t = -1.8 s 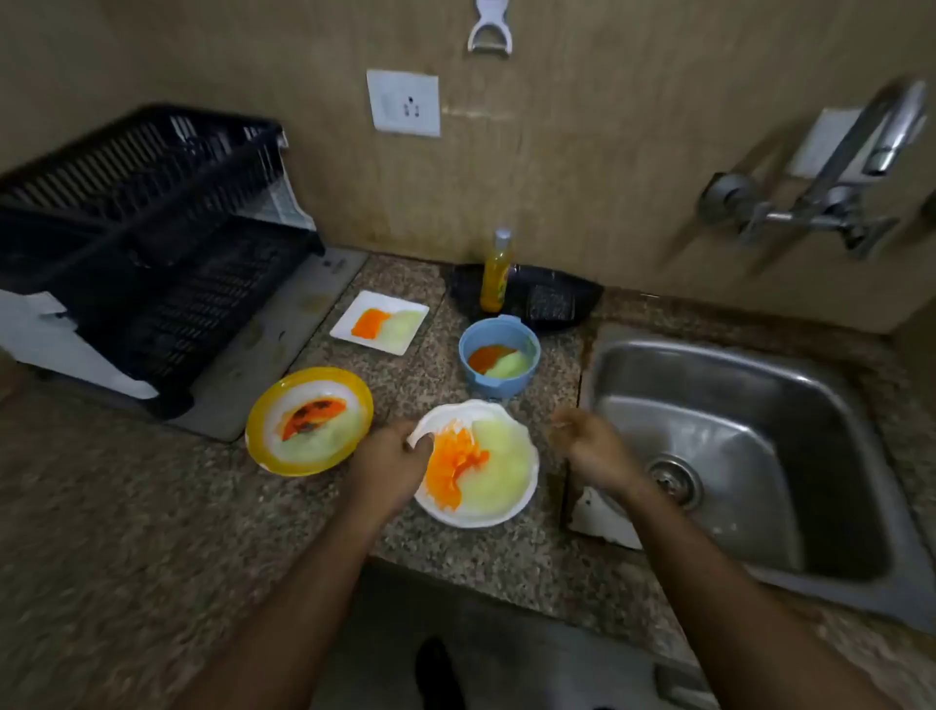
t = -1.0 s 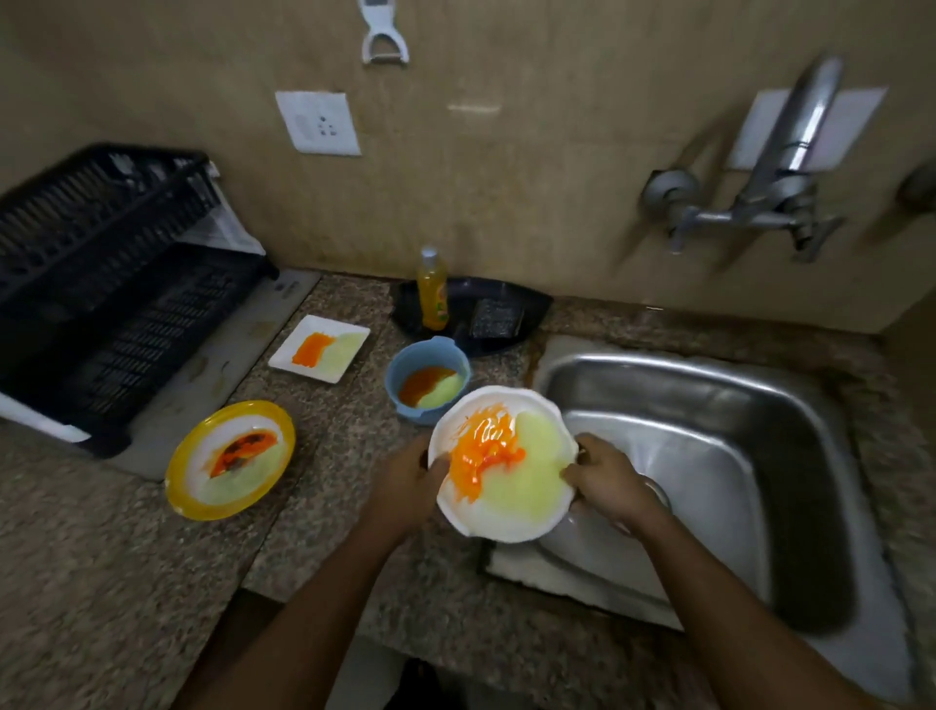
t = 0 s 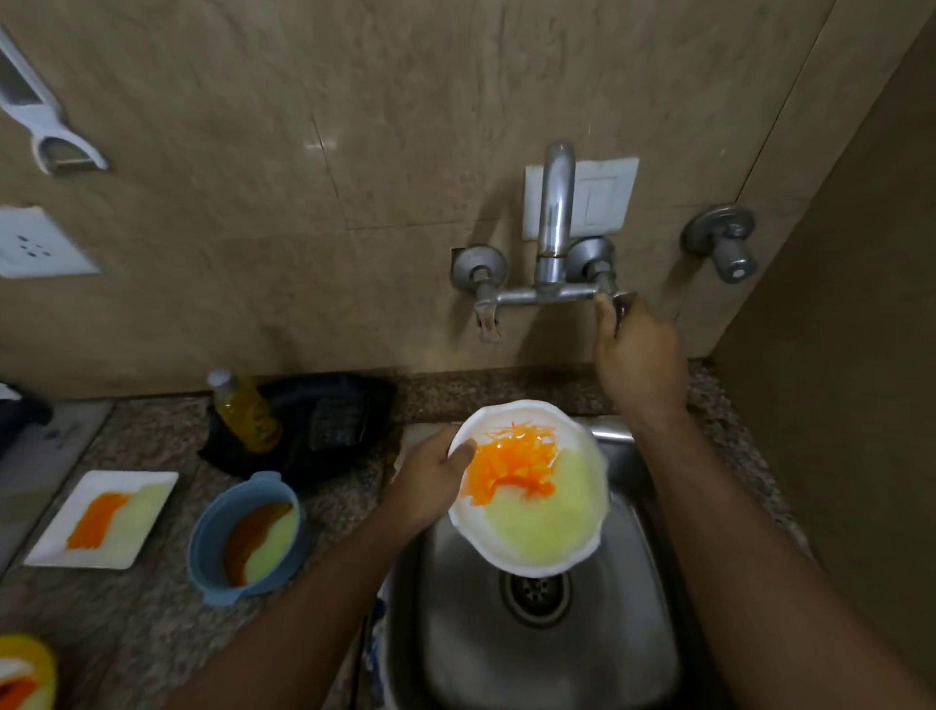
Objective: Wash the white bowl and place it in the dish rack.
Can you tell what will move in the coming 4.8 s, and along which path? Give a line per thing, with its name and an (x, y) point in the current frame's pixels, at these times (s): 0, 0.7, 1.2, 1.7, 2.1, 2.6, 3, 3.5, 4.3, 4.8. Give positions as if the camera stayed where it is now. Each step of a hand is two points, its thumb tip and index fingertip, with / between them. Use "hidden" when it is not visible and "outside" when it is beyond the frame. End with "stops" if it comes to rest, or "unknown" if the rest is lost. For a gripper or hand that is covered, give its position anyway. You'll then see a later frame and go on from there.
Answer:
white scalloped bowl: (528, 487) (545, 473) (549, 467) (554, 463) (550, 452) (557, 454) (530, 462) (532, 438) (557, 463) (567, 459)
left hand: (470, 438)/(482, 439) (482, 422)/(496, 421) (491, 406)/(502, 423) (502, 397)/(512, 417) (489, 398)/(494, 423) (498, 398)/(509, 413) (493, 405)/(502, 393) (490, 398)/(498, 368) (495, 418)/(496, 424) (506, 412)/(510, 410)
right hand: (605, 295)/(616, 311) (623, 289)/(594, 334) (578, 402)/(577, 410) (546, 458)/(540, 417) (480, 492)/(481, 434) (502, 486)/(502, 423) (537, 484)/(523, 429) (541, 467)/(535, 410) (492, 503)/(490, 442) (499, 508)/(495, 442)

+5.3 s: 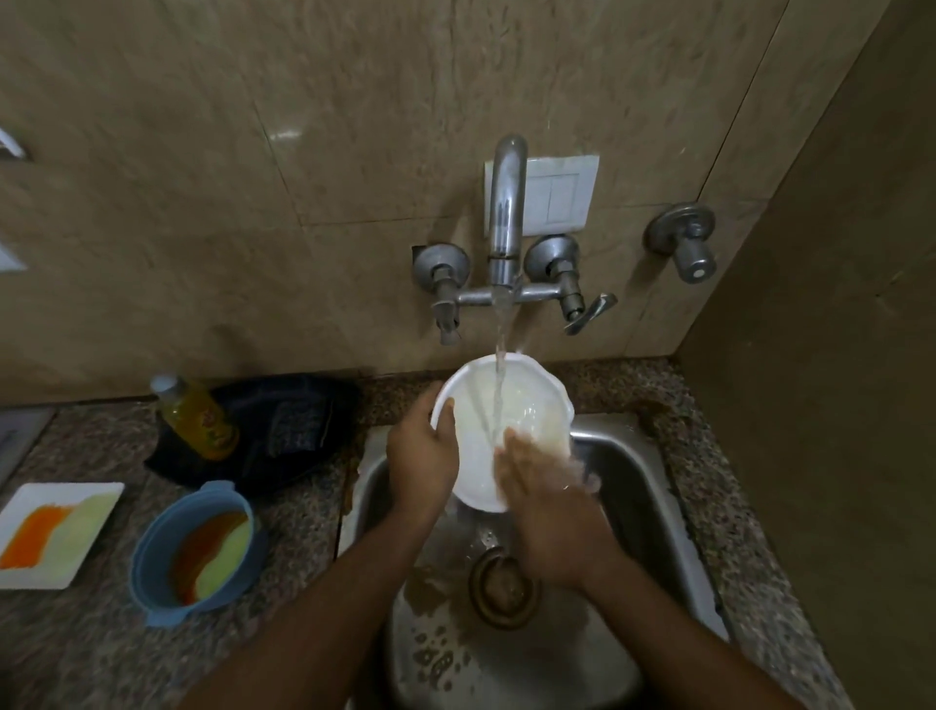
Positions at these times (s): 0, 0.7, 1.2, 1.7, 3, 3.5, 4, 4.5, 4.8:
white scalloped bowl: (503, 430) (503, 469) (500, 479) (509, 482) (539, 464) (540, 452) (524, 442) (511, 431) (509, 433)
left hand: (445, 400)/(446, 382) (460, 407)/(451, 395) (448, 425)/(458, 429) (453, 422)/(467, 439) (469, 423)/(482, 419) (477, 398)/(498, 406) (458, 394)/(466, 391) (452, 387)/(463, 382) (450, 391)/(464, 387)
right hand: (513, 537)/(493, 450) (544, 445)/(548, 432) (511, 465)/(515, 433) (468, 490)/(469, 432) (501, 469)/(503, 413) (471, 470)/(473, 413) (475, 506)/(467, 436) (486, 538)/(475, 454) (482, 540)/(467, 456)

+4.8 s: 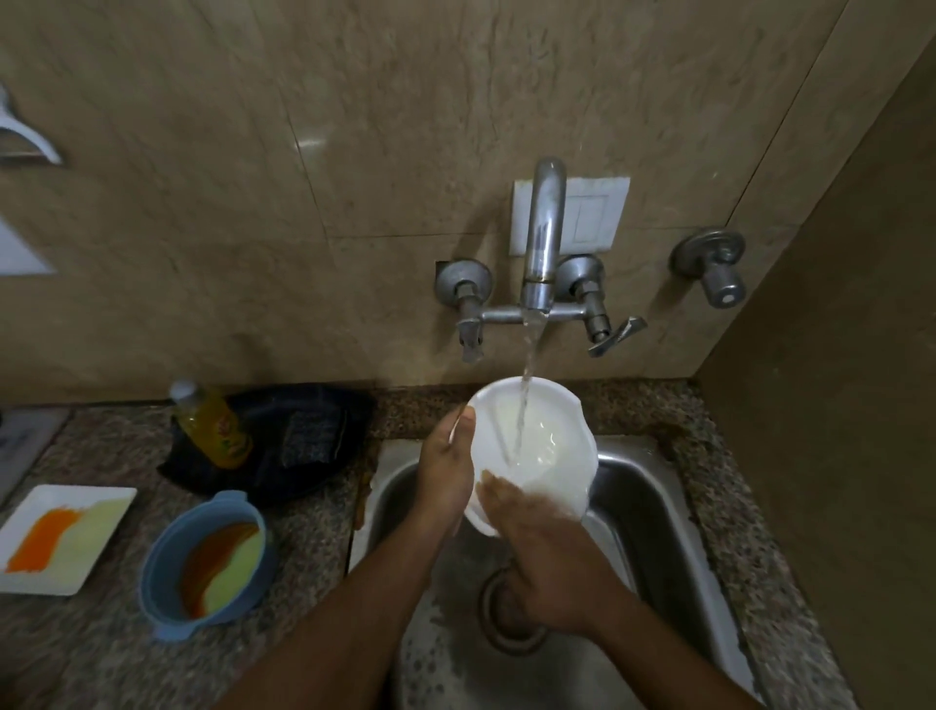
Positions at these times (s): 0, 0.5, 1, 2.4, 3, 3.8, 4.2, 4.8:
white scalloped bowl: (528, 454) (522, 440) (503, 446) (497, 459) (504, 473) (500, 518) (514, 538) (515, 557)
left hand: (469, 408)/(482, 405) (464, 395)/(478, 390) (459, 397)/(468, 389) (452, 405)/(460, 400) (461, 412)/(469, 413) (454, 449)/(462, 470) (466, 467)/(477, 484) (475, 491)/(488, 506)
right hand: (497, 563)/(484, 476) (503, 580)/(482, 480) (490, 581)/(478, 488) (508, 562)/(513, 466) (501, 505)/(524, 445) (500, 524)/(506, 466) (462, 551)/(466, 485) (498, 546)/(496, 474)

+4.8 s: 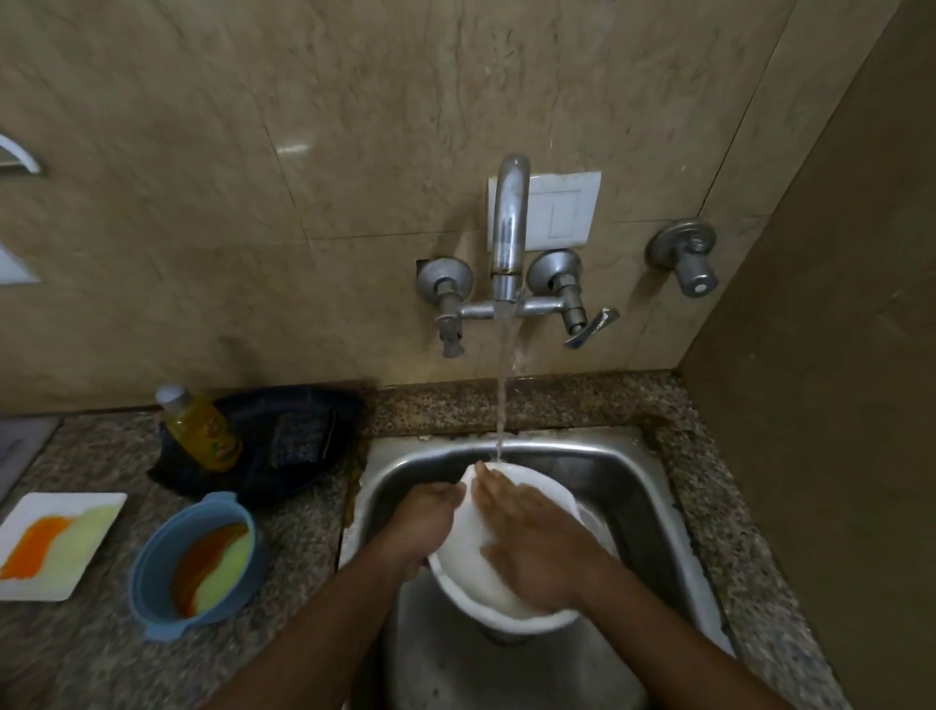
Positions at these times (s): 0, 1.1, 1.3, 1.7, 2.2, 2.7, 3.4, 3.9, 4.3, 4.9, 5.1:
white scalloped bowl: (503, 547) (522, 499) (509, 502) (499, 488) (514, 509) (505, 493) (472, 515) (473, 504) (461, 513) (475, 485) (469, 488)
left hand: (463, 485)/(476, 499) (477, 431)/(487, 434) (462, 421)/(481, 423) (435, 422)/(447, 454) (480, 469)/(494, 468) (485, 490)/(496, 461) (437, 402)/(449, 449) (429, 417)/(442, 466) (403, 440)/(423, 469) (436, 390)/(439, 426) (416, 404)/(426, 441)
right hand: (485, 537)/(481, 467) (559, 486)/(560, 469) (544, 511)/(543, 494) (536, 507)/(537, 480) (565, 548)/(561, 476) (553, 419)/(538, 425) (462, 397)/(462, 429) (502, 408)/(487, 430) (488, 421)/(477, 444) (509, 388)/(490, 421) (512, 405)/(497, 423)

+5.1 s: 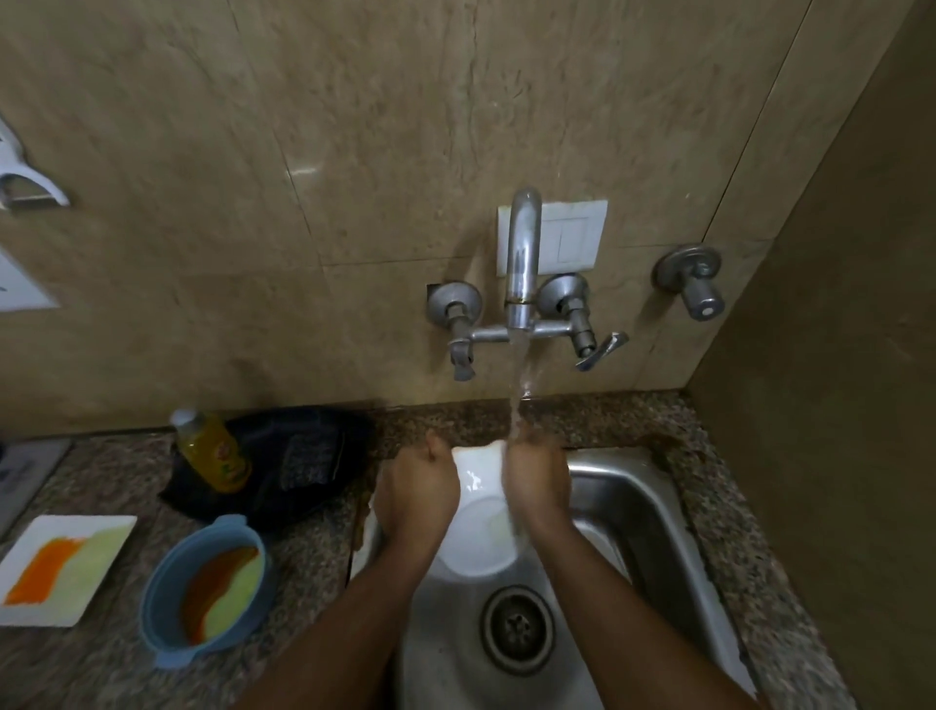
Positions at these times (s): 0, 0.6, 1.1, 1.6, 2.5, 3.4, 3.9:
white scalloped bowl: (480, 512) (468, 523) (486, 511) (480, 510) (481, 519) (467, 482) (482, 506)
left hand: (427, 427)/(436, 464) (387, 471)/(409, 487) (452, 413)/(457, 451) (423, 432)/(434, 463) (406, 466)/(416, 480) (416, 417)/(423, 439) (406, 461)/(428, 477)
right hand: (521, 427)/(506, 445) (526, 449)/(515, 469) (479, 412)/(489, 451) (501, 412)/(492, 435) (522, 435)/(511, 455) (492, 413)/(492, 407) (545, 445)/(523, 454)

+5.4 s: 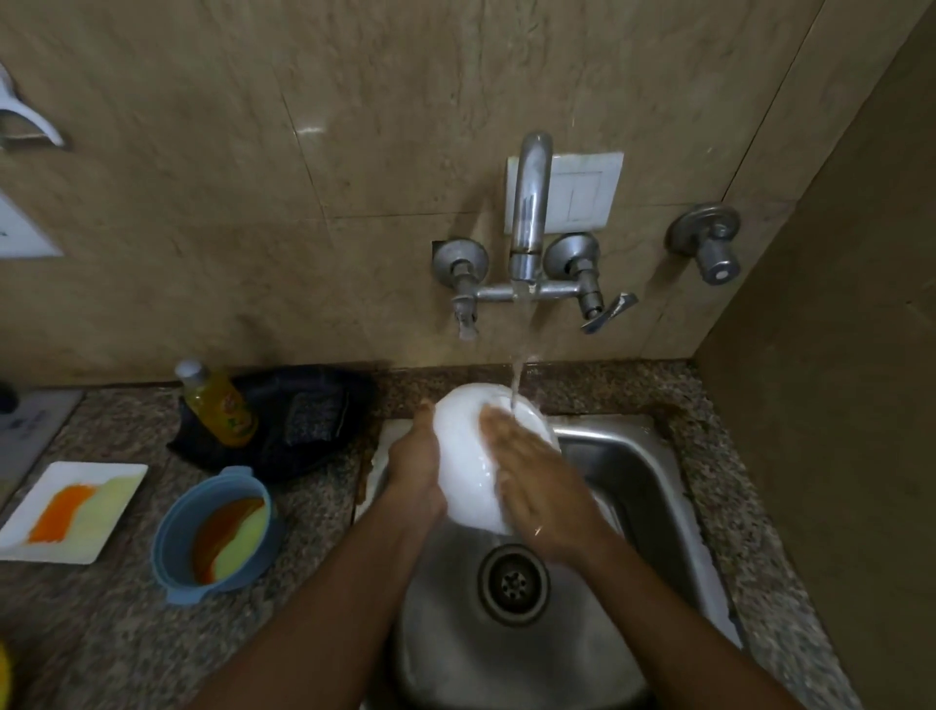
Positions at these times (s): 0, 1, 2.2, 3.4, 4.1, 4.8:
white scalloped bowl: (487, 457) (533, 446) (457, 445) (530, 432) (511, 463) (540, 482)
left hand: (436, 391)/(453, 424) (487, 397)/(510, 404) (396, 438)/(421, 432) (477, 400)/(497, 408) (453, 426)/(457, 448) (485, 473)/(486, 453)
right hand: (496, 464)/(489, 411) (579, 438)/(556, 435) (524, 429)/(502, 390) (587, 428)/(568, 416) (553, 426)/(526, 435) (593, 471)/(572, 419)

